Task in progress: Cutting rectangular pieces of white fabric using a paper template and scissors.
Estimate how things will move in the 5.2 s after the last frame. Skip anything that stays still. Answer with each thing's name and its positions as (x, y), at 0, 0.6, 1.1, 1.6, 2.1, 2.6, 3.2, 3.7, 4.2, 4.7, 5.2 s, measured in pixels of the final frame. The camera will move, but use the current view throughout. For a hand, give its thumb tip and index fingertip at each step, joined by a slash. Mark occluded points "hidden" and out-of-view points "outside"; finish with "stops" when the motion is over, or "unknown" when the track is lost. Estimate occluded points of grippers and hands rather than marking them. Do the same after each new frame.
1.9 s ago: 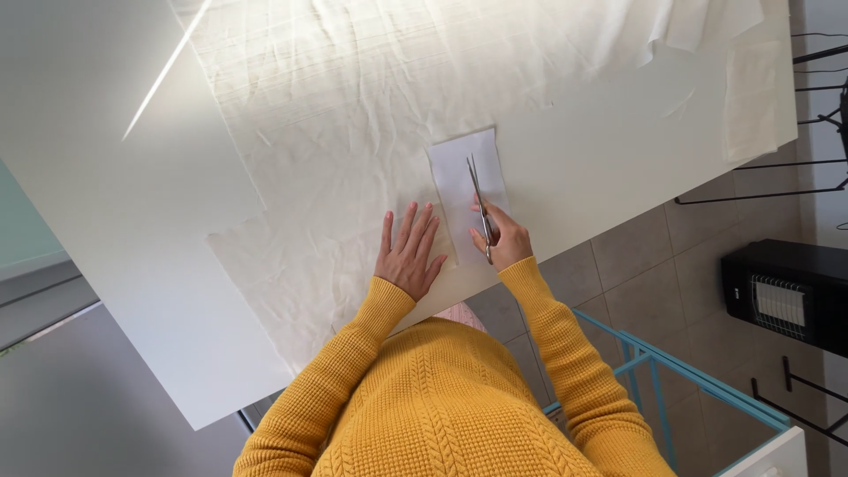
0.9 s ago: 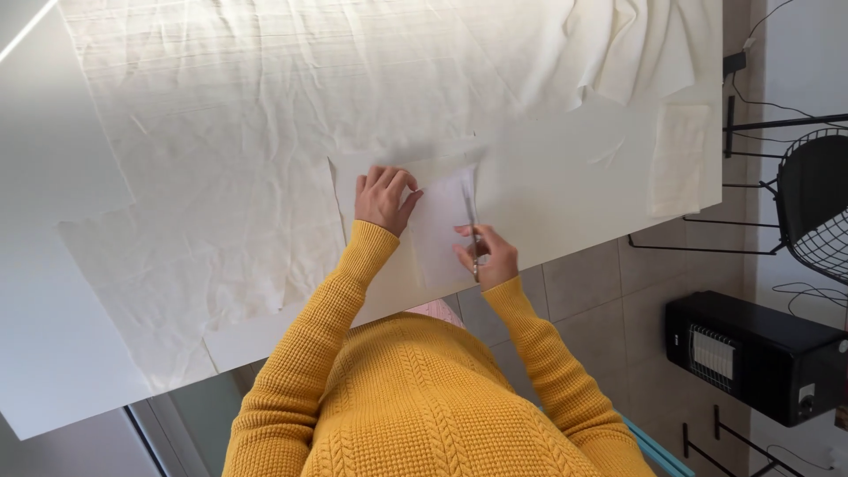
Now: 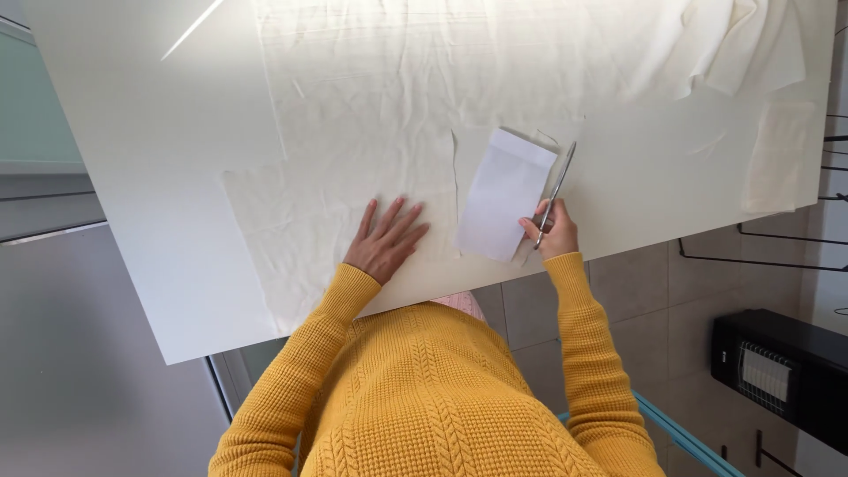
metal scissors: (554, 196) (509, 147) (434, 164) (436, 161) (437, 164) (433, 312) (413, 300) (411, 297) (409, 282) (407, 266) (403, 252)
white paper template: (506, 195) (435, 177) (401, 191) (400, 191) (401, 193) (438, 189) stops
white fabric rectangle: (543, 140) (525, 192) stops
left hand: (412, 248)/(425, 223) (398, 197)/(403, 191) (374, 204)/(360, 212) (373, 207)/(358, 218) (374, 208)/(352, 218) (365, 254)/(363, 241) (370, 272)/(363, 243) stops
right hand: (521, 220)/(541, 216) (466, 189)/(489, 177) (423, 199)/(443, 184) (422, 198)/(444, 184) (422, 201)/(446, 185) (426, 344)/(438, 334) (395, 327)/(408, 329) (392, 323)/(403, 327) (389, 311)/(403, 316) (386, 292)/(399, 299) (384, 279)/(397, 286)

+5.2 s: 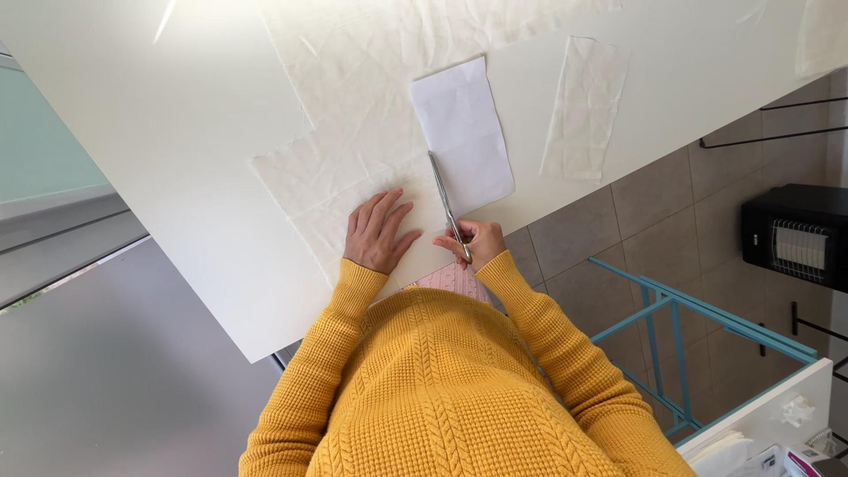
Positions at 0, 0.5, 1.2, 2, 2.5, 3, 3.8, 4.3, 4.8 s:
metal scissors: (448, 208) (446, 197) (440, 170) (440, 163) (437, 147) (437, 136) (655, 105) (657, 36) (609, 44)
left hand: (417, 231)/(405, 204) (417, 234)/(407, 206) (417, 232)/(408, 205) (414, 233)/(408, 224) (415, 232)/(406, 227) (416, 233)/(408, 227) (547, 192)/(552, 153) (629, 136)/(615, 97) (638, 127)/(620, 88)
right hand: (433, 240)/(447, 245) (431, 228)/(446, 234) (426, 202)/(442, 211) (425, 195)/(443, 204) (420, 177)/(439, 188) (421, 166)/(439, 177) (627, 136)/(635, 144) (663, 79)/(675, 63) (623, 75)/(633, 50)

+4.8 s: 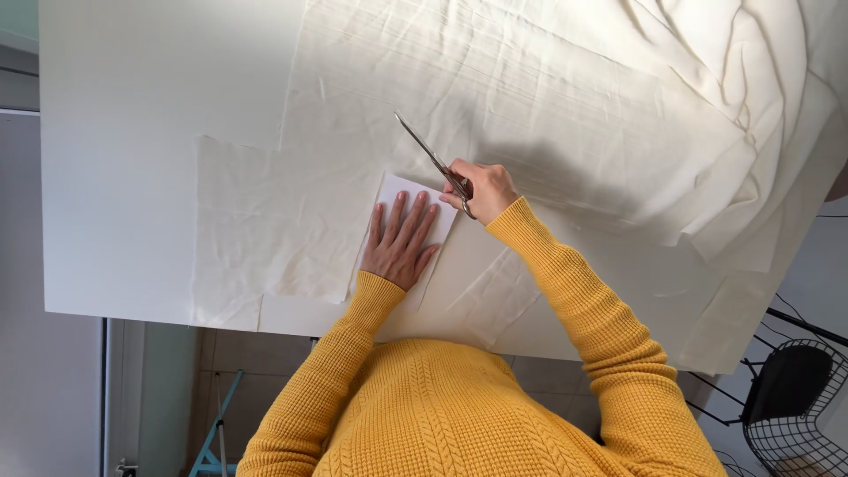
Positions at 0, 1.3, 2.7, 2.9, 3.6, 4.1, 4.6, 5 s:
metal scissors: (437, 163) (497, 191) (451, 177) (450, 177) (447, 174) (452, 158) (419, 140) (408, 141)
white paper template: (404, 232) (404, 232) (404, 232) (404, 232) (404, 232) (404, 232) (404, 232) (375, 207)
left hand: (436, 246)/(430, 203) (441, 238)/(426, 193) (441, 237)/(427, 191) (440, 238)/(426, 191) (439, 238)/(426, 191) (301, 151)/(308, 134) (342, 192)/(342, 180) (343, 189)/(344, 177)
right hand: (440, 195)/(453, 179) (515, 230)/(535, 214) (468, 217)/(491, 200) (467, 215)/(490, 198) (465, 213)/(488, 196) (449, 178)/(464, 156) (422, 165)/(434, 143) (420, 169)/(429, 150)

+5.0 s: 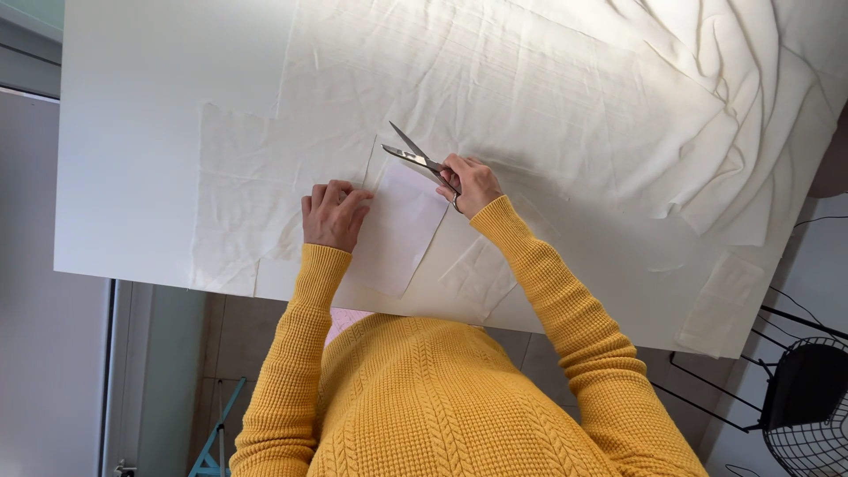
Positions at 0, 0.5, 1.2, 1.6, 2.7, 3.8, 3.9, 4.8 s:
metal scissors: (428, 164) (630, 80) (569, 104) (558, 143) stops
white paper template: (399, 227) (532, 116) (488, 136) stops
white fabric rectangle: (484, 272) (484, 272) (484, 272) (502, 285) (495, 276) hidden hidden hidden
white fabric rectangle: hidden (417, 230) (433, 243) (445, 271) (494, 313) (482, 297) stops
left hand: (365, 210)/(366, 198) (390, 210)/(386, 191) (412, 233)/(406, 218) (443, 250)/(444, 229) (453, 316)/(451, 304) (453, 305)/(444, 296) (453, 308)/(451, 300) (449, 312)/(447, 290)
right hand: (437, 191)/(447, 173) (590, 115)/(613, 110) (558, 151)/(575, 113) (503, 236)/(502, 223) (526, 312)/(524, 303) (516, 291)/(521, 289) stops

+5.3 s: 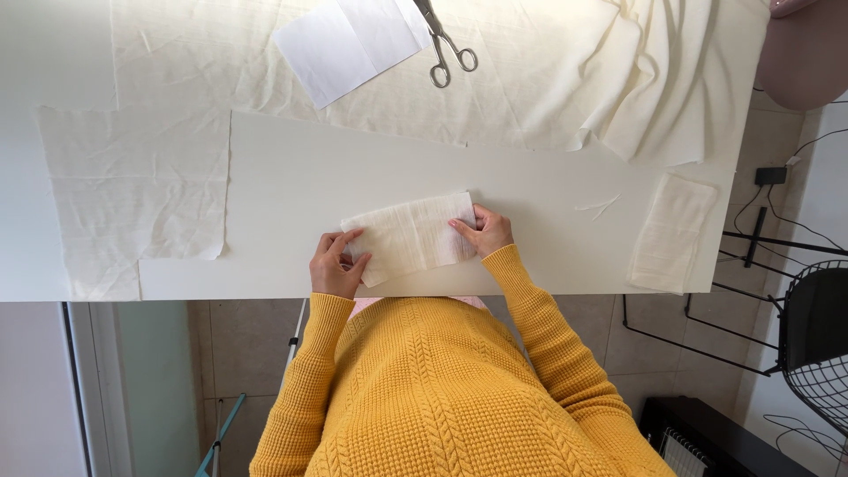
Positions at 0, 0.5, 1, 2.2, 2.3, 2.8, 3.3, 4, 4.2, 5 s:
white fabric rectangle: (409, 237) (411, 237) (406, 235) (581, 182) (596, 186) (603, 192) (604, 190) (625, 187) (636, 188) (600, 180)
left hand: (370, 256)/(361, 231) (368, 256)/(358, 228) (360, 248)/(346, 227) (574, 147)/(595, 118) (604, 149)/(630, 124) (607, 155)/(631, 135) (607, 155)/(634, 140) (613, 151)/(628, 143) (616, 163)/(626, 154) (593, 151)/(612, 120)
right hand: (451, 223)/(459, 220) (454, 227)/(464, 227) (468, 211)/(483, 206) (567, 229)/(572, 225) (573, 235)/(578, 232) (574, 233)/(581, 233) (577, 229)/(584, 229) (601, 209)/(622, 209) (606, 189)/(624, 181) (576, 207)/(571, 215)

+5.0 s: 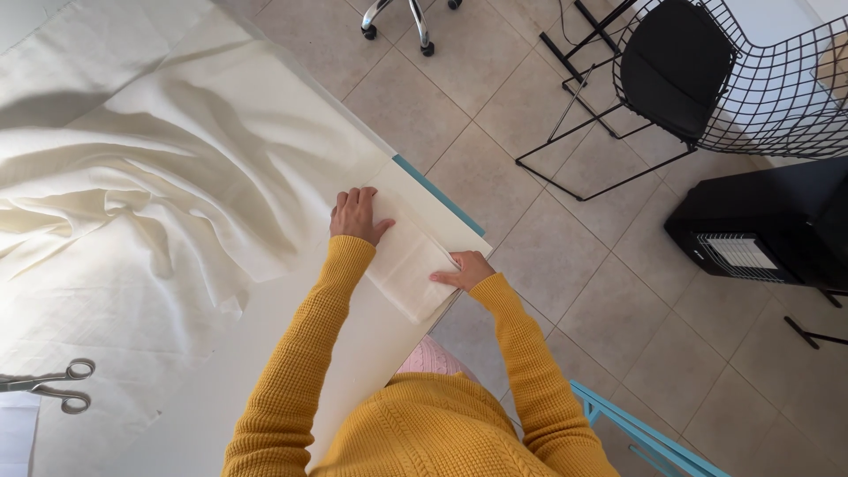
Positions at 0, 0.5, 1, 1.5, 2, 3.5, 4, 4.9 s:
metal scissors: (29, 383) (29, 383) (29, 383) (29, 383) (29, 383) (29, 383) (103, 402) outside
white fabric rectangle: (408, 262) (410, 263) (410, 259) (416, 281) (415, 264) (423, 348) (423, 348) hidden
left hand: (390, 225)/(372, 193) (384, 220)/(381, 211) (389, 222)/(376, 195) (391, 264)/(393, 253) (397, 223)/(389, 197) outside outside outside
right hand: (429, 279)/(442, 269) (428, 279)/(442, 272) (429, 278)/(440, 267) (424, 277)/(428, 229) (434, 280)/(437, 257) (215, 467)/(207, 466) (113, 441)/(89, 431) outside

